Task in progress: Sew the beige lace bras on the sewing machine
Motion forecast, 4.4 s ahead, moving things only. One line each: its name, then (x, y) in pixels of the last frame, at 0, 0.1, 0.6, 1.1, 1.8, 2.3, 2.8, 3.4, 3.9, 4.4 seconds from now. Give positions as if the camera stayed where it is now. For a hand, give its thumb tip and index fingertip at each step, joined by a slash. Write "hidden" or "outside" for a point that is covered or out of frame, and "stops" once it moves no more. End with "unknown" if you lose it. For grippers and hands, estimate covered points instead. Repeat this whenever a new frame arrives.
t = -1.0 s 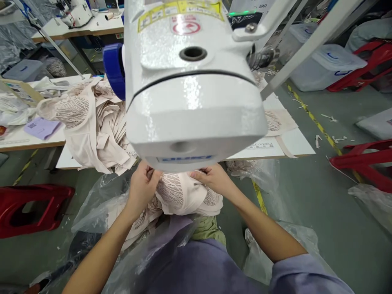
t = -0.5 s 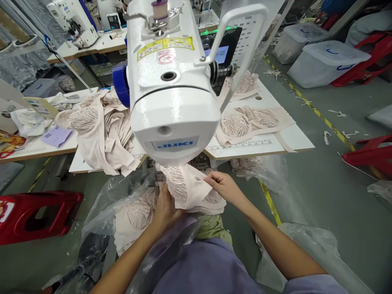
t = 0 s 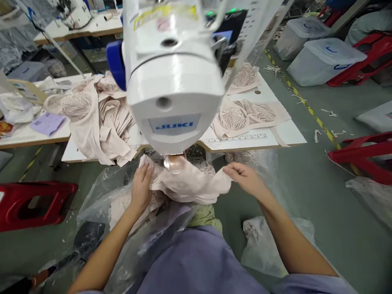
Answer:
beige lace bra: (187, 180) (194, 182) (182, 184) (183, 183) (192, 182) stops
beige lace bra: (127, 208) (127, 208) (127, 208) (127, 208) (127, 208) (127, 208) (123, 210) (159, 219) (175, 205) (180, 170)
left hand: (151, 183)/(156, 167) (166, 189)/(170, 174) (145, 196)/(141, 186) (161, 188)/(164, 183) (152, 222)/(149, 194) (129, 228)/(129, 207) (127, 213)/(125, 222) (154, 198)/(154, 205) (192, 192)/(174, 204) (165, 160)/(155, 170)
right hand: (225, 168)/(230, 176) (234, 172)/(245, 181) (184, 175)/(184, 174) (193, 178)/(191, 178) (190, 186)/(191, 176) (155, 240)/(149, 229) (140, 228)/(138, 209) (175, 228)/(189, 225) (190, 193)/(195, 197) (183, 156)/(192, 164)

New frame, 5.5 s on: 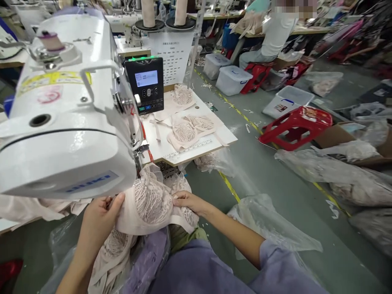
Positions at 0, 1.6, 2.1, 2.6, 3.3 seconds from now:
beige lace bra: (150, 204) (135, 207) (134, 206) (137, 207) (145, 200)
left hand: (123, 194)/(119, 204) (126, 191)/(117, 194) (116, 187)/(104, 195) unknown
right hand: (173, 203)/(172, 208) (141, 191)/(152, 189) (138, 187)/(151, 183) (146, 183)/(148, 176) (177, 171)/(175, 172)

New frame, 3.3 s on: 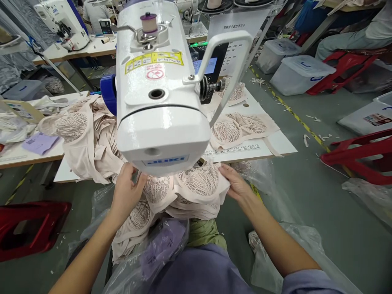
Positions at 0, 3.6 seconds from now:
beige lace bra: (135, 222) (161, 242)
left hand: (143, 174)/(142, 176) (146, 222)/(148, 223)
right hand: (216, 168)/(212, 169) (161, 262)/(159, 255)

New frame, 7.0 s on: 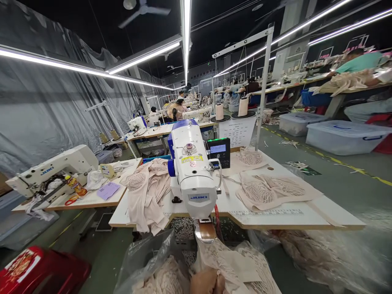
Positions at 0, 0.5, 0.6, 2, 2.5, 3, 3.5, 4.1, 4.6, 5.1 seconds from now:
beige lace bra: (219, 265) (218, 265) (217, 263) (210, 233) (209, 242) (220, 235) (224, 248) (210, 232) (212, 233) (216, 241)

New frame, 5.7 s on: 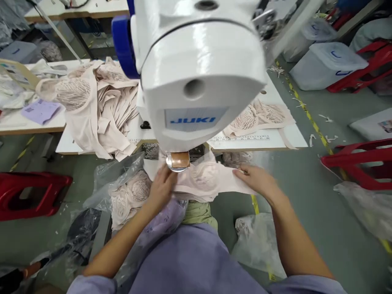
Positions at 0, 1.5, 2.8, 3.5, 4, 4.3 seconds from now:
beige lace bra: (199, 177) (211, 181) stops
beige lace bra: (130, 198) (182, 218) (183, 173) (187, 174) (187, 188) (190, 187)
left hand: (172, 186)/(175, 171) (168, 193)/(167, 200) (163, 160)/(148, 164) (163, 154)/(155, 161) (219, 239)/(227, 202) (182, 179)/(170, 185)
right hand: (234, 171)/(242, 178) (190, 239)/(189, 231) (189, 153)/(192, 162) (208, 181)/(206, 186) (214, 225)/(212, 238) (194, 177)/(197, 184)

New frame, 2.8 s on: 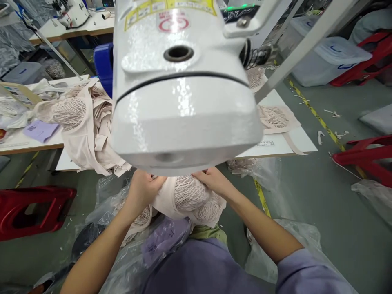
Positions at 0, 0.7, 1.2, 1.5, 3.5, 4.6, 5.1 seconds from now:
beige lace bra: (183, 194) (189, 197) (187, 227) (190, 218) (185, 190) (175, 195) (181, 194)
left hand: (161, 178)/(145, 185) (160, 173)/(153, 181) (226, 277)/(232, 231) (182, 200)/(169, 208) (158, 173)/(151, 178) (162, 170)/(162, 172) (155, 180)/(148, 171)
right hand: (188, 170)/(193, 178) (211, 198)/(209, 202) (220, 260)/(219, 277) (194, 199)/(199, 206) (209, 172)/(202, 173) unknown

